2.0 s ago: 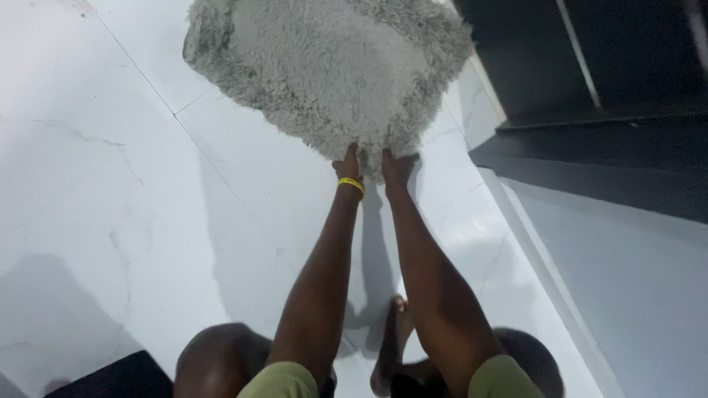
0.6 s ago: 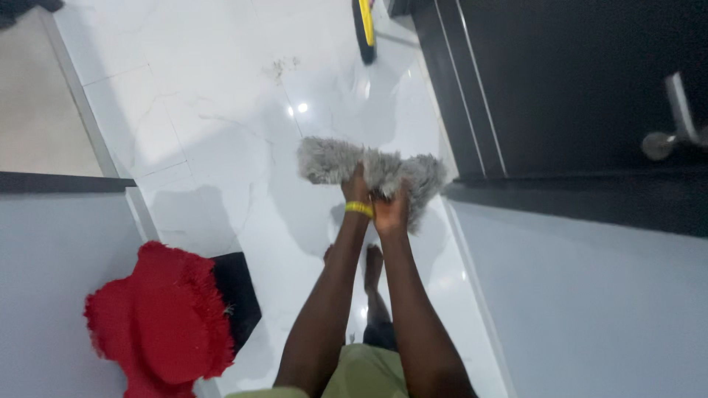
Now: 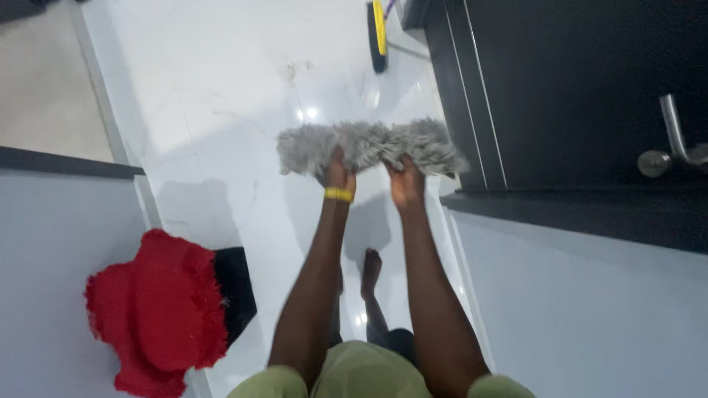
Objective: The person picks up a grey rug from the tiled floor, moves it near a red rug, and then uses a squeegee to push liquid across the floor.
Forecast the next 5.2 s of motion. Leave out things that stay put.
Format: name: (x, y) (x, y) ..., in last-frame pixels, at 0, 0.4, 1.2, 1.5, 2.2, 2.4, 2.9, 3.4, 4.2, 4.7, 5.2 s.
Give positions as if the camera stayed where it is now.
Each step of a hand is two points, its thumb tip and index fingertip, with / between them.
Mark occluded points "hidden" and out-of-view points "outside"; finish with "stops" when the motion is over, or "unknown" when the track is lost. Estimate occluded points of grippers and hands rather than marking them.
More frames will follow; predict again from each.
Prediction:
light grey shaggy rug: (371, 146) (365, 128) (365, 140) (358, 135) (353, 154) (352, 151) (347, 172) (315, 171) (141, 219) (180, 265) (156, 276)
left hand: (338, 146)/(342, 140) (314, 146)/(319, 132) (319, 153)/(318, 141) (337, 164)/(327, 147) (324, 167)/(320, 164) (333, 176)/(321, 168) (314, 194)/(307, 185) (266, 206)/(265, 200) (86, 288)/(87, 270) (137, 349)/(141, 343) (152, 293)/(157, 294)
right hand: (403, 153)/(399, 147) (396, 146)/(405, 141) (388, 146)/(386, 142) (382, 146)/(380, 140) (380, 163)/(376, 159) (377, 165)/(372, 163) (373, 183)/(373, 180) (338, 186)/(332, 184) (176, 268)/(169, 256) (194, 332)/(191, 339) (173, 296)/(178, 297)

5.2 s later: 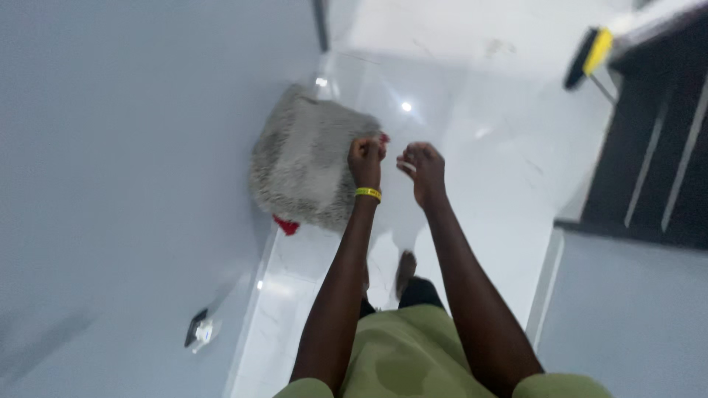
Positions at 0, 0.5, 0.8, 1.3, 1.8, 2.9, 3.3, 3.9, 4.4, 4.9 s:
yellow and black squeegee broom with blue-tipped handle: (592, 56) (592, 56) (592, 56) (592, 56) (592, 56) (592, 48) (621, 35) (556, 10) (541, 38) (512, 28)
left hand: (373, 139)/(373, 143) (539, 122)/(535, 122) (646, 88)/(638, 91) outside outside outside outside outside outside outside
right hand: (413, 145)/(410, 150) (566, 132)/(563, 132) (670, 99)/(668, 95) outside outside outside outside outside outside outside

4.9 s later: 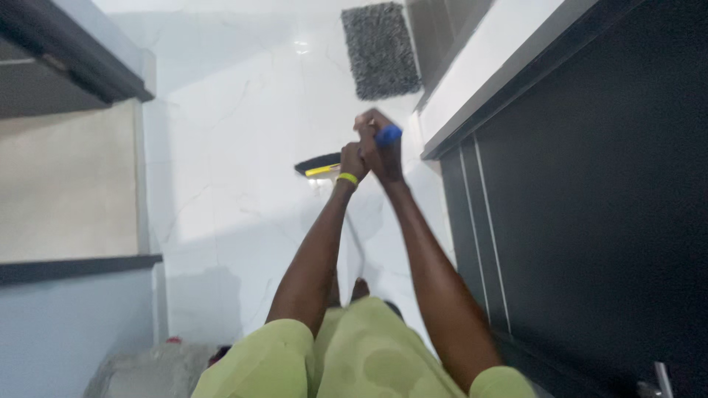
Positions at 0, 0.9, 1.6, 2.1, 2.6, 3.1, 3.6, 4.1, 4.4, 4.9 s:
yellow and black squeegee broom with blue-tipped handle: (327, 167) (305, 171) (325, 148) (344, 176) (359, 198) (370, 204) (387, 189) (417, 193) (428, 185) (404, 208)
left hand: (374, 149)/(369, 153) (349, 142)/(342, 145) (376, 136)/(372, 141) (410, 144)/(406, 143) (425, 150)/(420, 154) (459, 167)/(449, 166) (476, 184)/(471, 180) (490, 193)/(486, 187) (513, 187)/(511, 183) (504, 187)/(497, 181)
right hand: (359, 118)/(358, 125) (329, 120)/(331, 130) (367, 125)/(375, 113) (419, 110)/(425, 94) (436, 113)/(432, 106) (486, 137)/(475, 138) (505, 157)/(497, 161) (506, 173)/(498, 183) (558, 166)/(550, 169) (566, 158)/(556, 162)

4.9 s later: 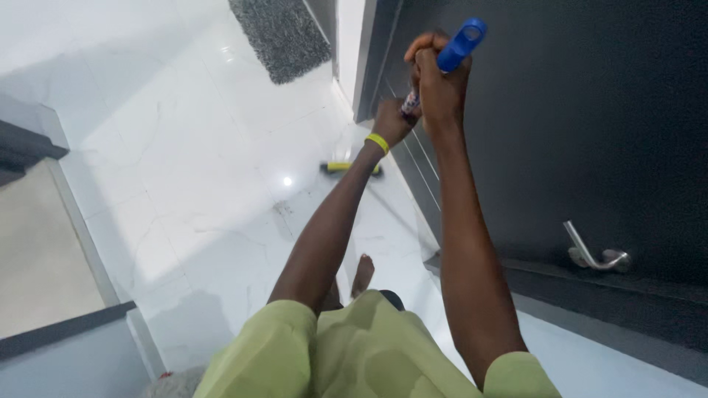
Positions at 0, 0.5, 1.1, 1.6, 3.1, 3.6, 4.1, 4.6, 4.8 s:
yellow and black squeegee broom with blue-tipped handle: (348, 168) (327, 179) (291, 192) (274, 204) (120, 238) (82, 273) (59, 312) (1, 303) outside
left hand: (415, 110)/(408, 107) (366, 111)/(359, 110) (324, 112)/(320, 118) (280, 134)/(279, 142) (167, 175)/(166, 175) (120, 180)/(123, 187) (86, 200)/(98, 210) (53, 226)/(60, 223) (6, 219)/(23, 218)
right hand: (418, 51)/(410, 59) (336, 64)/(329, 76) (283, 70)/(279, 80) (217, 114)/(222, 127) (55, 229)/(65, 235) outside outside outside outside

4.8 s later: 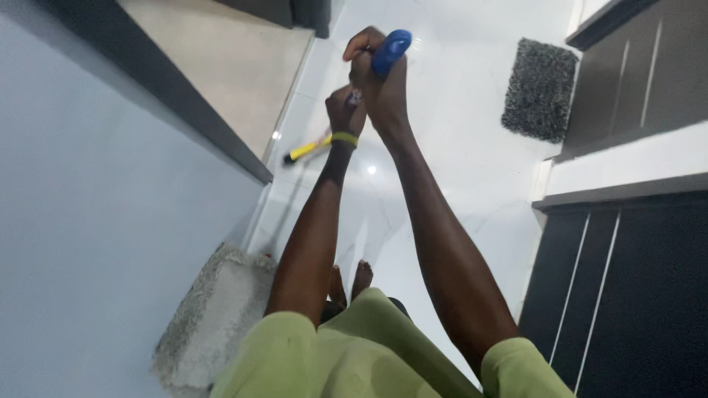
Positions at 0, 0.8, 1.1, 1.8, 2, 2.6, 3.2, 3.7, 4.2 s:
yellow and black squeegee broom with blue-tipped handle: (310, 148) (295, 139) (294, 180) (280, 187) (296, 204) (324, 245) (314, 276) (311, 295) (325, 307)
left hand: (364, 89)/(362, 94) (361, 122)/(352, 125) (359, 126)/(357, 134) (342, 129)/(334, 135) (341, 151)/(336, 152) (356, 185)/(350, 189) (340, 198)/(335, 203) (338, 209)/(333, 213) (341, 232)/(336, 235)
right hand: (361, 63)/(353, 65) (346, 120)/(343, 127) (388, 94)/(366, 111) (329, 118)/(325, 108) (318, 153)/(304, 148) (343, 210)/(329, 213) (331, 233)/(319, 230) (327, 259)/(318, 268) (334, 285)/(325, 290)

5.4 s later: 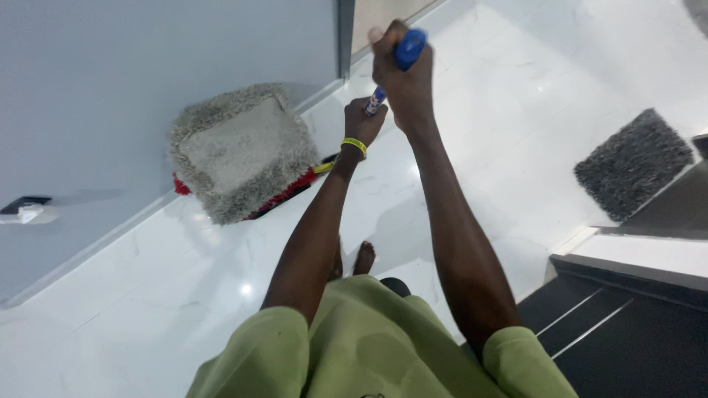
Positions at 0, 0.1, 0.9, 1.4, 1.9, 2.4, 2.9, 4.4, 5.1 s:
yellow and black squeegee broom with blue-tipped handle: (327, 166) (337, 148) (361, 117) (393, 127) (416, 157) (427, 194) (453, 221) (529, 250) (509, 301)
left hand: (385, 106)/(383, 106) (391, 97)/(386, 99) (425, 104)/(416, 109) (465, 114)/(451, 113) (504, 149)/(492, 148) (512, 176)/(500, 174) (529, 205)/(513, 204) (571, 283)/(567, 277) (545, 321)/(537, 315)
right hand: (377, 35)/(385, 59) (391, 31)/(400, 55) (425, 70)/(428, 90) (503, 75)/(500, 103) (565, 113)/(554, 134) (595, 147)/(576, 123) (608, 174)/(598, 194) (651, 300)/(629, 309) (620, 353)/(602, 357)

